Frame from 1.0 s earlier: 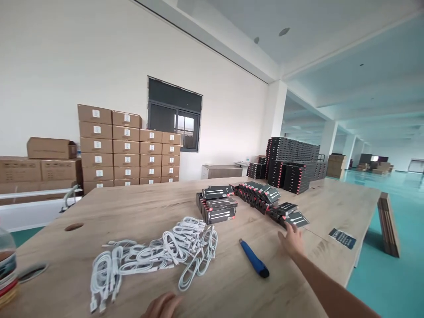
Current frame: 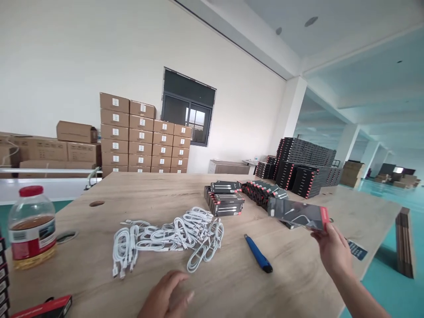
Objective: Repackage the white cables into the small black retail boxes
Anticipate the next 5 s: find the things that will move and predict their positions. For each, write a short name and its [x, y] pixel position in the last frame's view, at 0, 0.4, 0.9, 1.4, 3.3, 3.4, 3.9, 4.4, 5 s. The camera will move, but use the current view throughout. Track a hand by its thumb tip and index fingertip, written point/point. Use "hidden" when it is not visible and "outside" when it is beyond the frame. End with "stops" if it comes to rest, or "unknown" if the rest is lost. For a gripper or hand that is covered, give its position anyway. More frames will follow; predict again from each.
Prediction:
black retail box with red top: [298, 214] [192, 299] [154, 262] [134, 256] hidden [150, 268] [154, 268] [125, 262] [127, 265]
blue utility knife: [258, 254] [258, 254] [254, 245] [183, 250] [177, 266] [177, 264] [196, 250] [194, 251] [165, 281]
right hand: [324, 223]/[316, 223] [225, 241]/[213, 247] [250, 245]/[254, 250] [180, 263]/[183, 247] [177, 274]/[174, 260] [179, 272]/[176, 258] [190, 261]/[192, 245] [188, 261]/[190, 247] [161, 299]/[159, 286]

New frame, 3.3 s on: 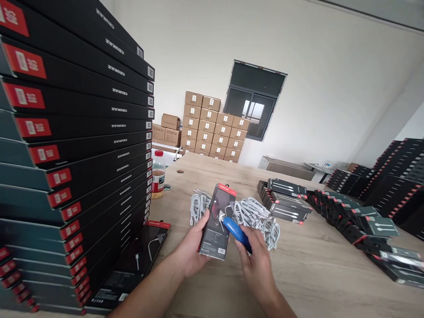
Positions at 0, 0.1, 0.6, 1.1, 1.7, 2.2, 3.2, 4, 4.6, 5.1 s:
black retail box with red top: hidden [217, 224] [219, 226] [202, 212] [204, 214] [213, 221] [205, 216] [225, 232] [228, 255] [211, 231]
blue utility knife: [236, 233] [236, 232] [253, 229] [250, 228] [227, 240] [262, 232] [252, 235] [260, 235] [265, 228] [255, 233]
right hand: [239, 240]/[237, 227] [241, 239]/[239, 227] [250, 235]/[253, 222] [248, 234]/[250, 223] [228, 251]/[225, 241] [257, 227]/[259, 228] [249, 232]/[250, 232] [255, 223]/[252, 229] [260, 223]/[258, 234] [250, 232]/[247, 235]

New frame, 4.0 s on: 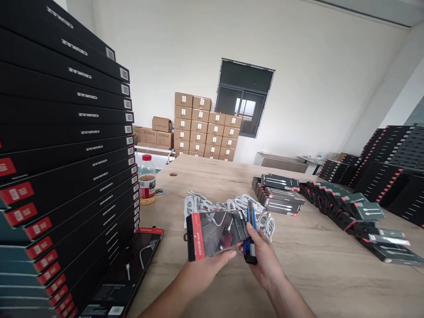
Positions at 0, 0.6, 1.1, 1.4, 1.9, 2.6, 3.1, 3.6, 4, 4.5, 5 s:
black retail box with red top: [216, 233] [220, 257] [203, 233] [200, 231] [198, 228] [222, 249] [212, 243] [218, 242] [214, 235] [220, 243] [226, 251]
blue utility knife: [251, 232] [255, 226] [246, 232] [243, 231] [220, 236] [231, 226] [220, 230] [247, 222] [229, 226] [227, 224] [269, 207]
left hand: [237, 250]/[237, 235] [215, 232]/[232, 237] [198, 218]/[210, 217] [194, 217]/[208, 214] [187, 207]/[205, 210] [215, 223]/[229, 226] [204, 217]/[223, 224] [212, 219]/[228, 226] [208, 217]/[218, 216] unknown
right hand: [247, 221]/[245, 227] [251, 220]/[251, 232] [242, 231]/[240, 234] [241, 228]/[240, 241] [229, 243]/[222, 228] [235, 230]/[234, 219] [227, 241]/[225, 225] [246, 224]/[245, 215] [232, 233]/[229, 225] [229, 232]/[227, 227] [270, 211]/[269, 211]

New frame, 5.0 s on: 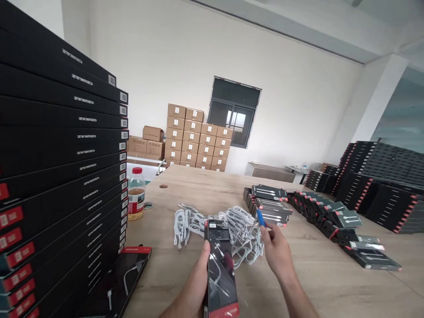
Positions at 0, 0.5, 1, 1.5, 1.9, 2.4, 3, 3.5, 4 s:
black retail box with red top: [221, 269] [217, 272] [231, 241] [205, 240] [215, 253] [220, 260] [214, 250] [223, 245] [228, 261]
blue utility knife: [262, 222] [284, 246] [317, 282] stops
clear plastic wrap: hidden hidden [211, 278] [186, 263] [225, 294] [230, 288] [227, 273] hidden hidden
left hand: [212, 243]/[232, 259] [211, 238]/[232, 257] [207, 244]/[226, 248] [210, 239]/[211, 233] [220, 248]/[216, 234] [219, 256]/[220, 244] [214, 249]/[212, 238] [224, 251]/[224, 234] [230, 262]/[229, 244]
right hand: [263, 225]/[262, 225] [271, 242]/[271, 241] [254, 227]/[246, 231] [227, 247]/[228, 233] [223, 249]/[227, 259] [238, 236]/[240, 254] [237, 237]/[234, 248] unknown

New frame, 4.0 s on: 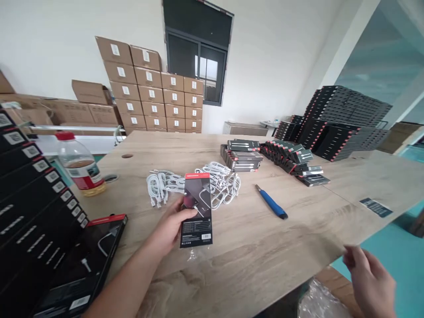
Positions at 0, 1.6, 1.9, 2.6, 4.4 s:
black retail box with red top: [197, 209] [185, 209] [184, 214] [138, 193] [187, 203]
clear plastic wrap: hidden [208, 184] [205, 206] hidden hidden
left hand: [199, 209]/[197, 196] [183, 210]/[187, 197] [187, 199]/[192, 199] [135, 186]/[145, 184] [189, 221]/[181, 188]
right hand: [349, 246]/[341, 251] [220, 178]/[223, 194] [212, 184]/[215, 199] [189, 243]/[186, 246] [244, 238]/[235, 228]

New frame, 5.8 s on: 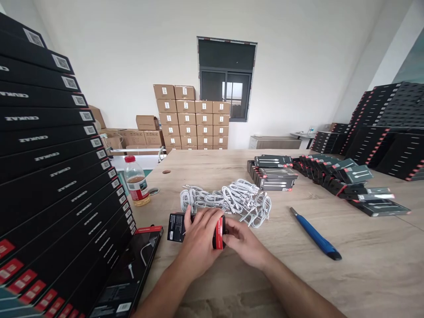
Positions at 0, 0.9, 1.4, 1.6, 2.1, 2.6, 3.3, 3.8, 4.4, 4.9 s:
black retail box with red top: [197, 230] [196, 232] [196, 233] [197, 232] [199, 229] [199, 230] [201, 230] [199, 227] [187, 225] [183, 229]
left hand: [216, 240]/[227, 214] [217, 244]/[228, 218] [223, 248]/[229, 222] [223, 247]/[233, 225] [220, 244]/[235, 223] [220, 247]/[230, 221] [223, 246]/[235, 223] [222, 240]/[225, 213] [210, 227]/[220, 205] [212, 226]/[220, 207]
right hand: [220, 237]/[215, 231] [223, 240]/[217, 233] [223, 242]/[217, 234] [226, 243]/[220, 235] [227, 238]/[222, 230] [229, 239]/[221, 233] [230, 237]/[220, 227] [230, 226]/[223, 227] [228, 224]/[220, 221] [223, 226]/[215, 218]

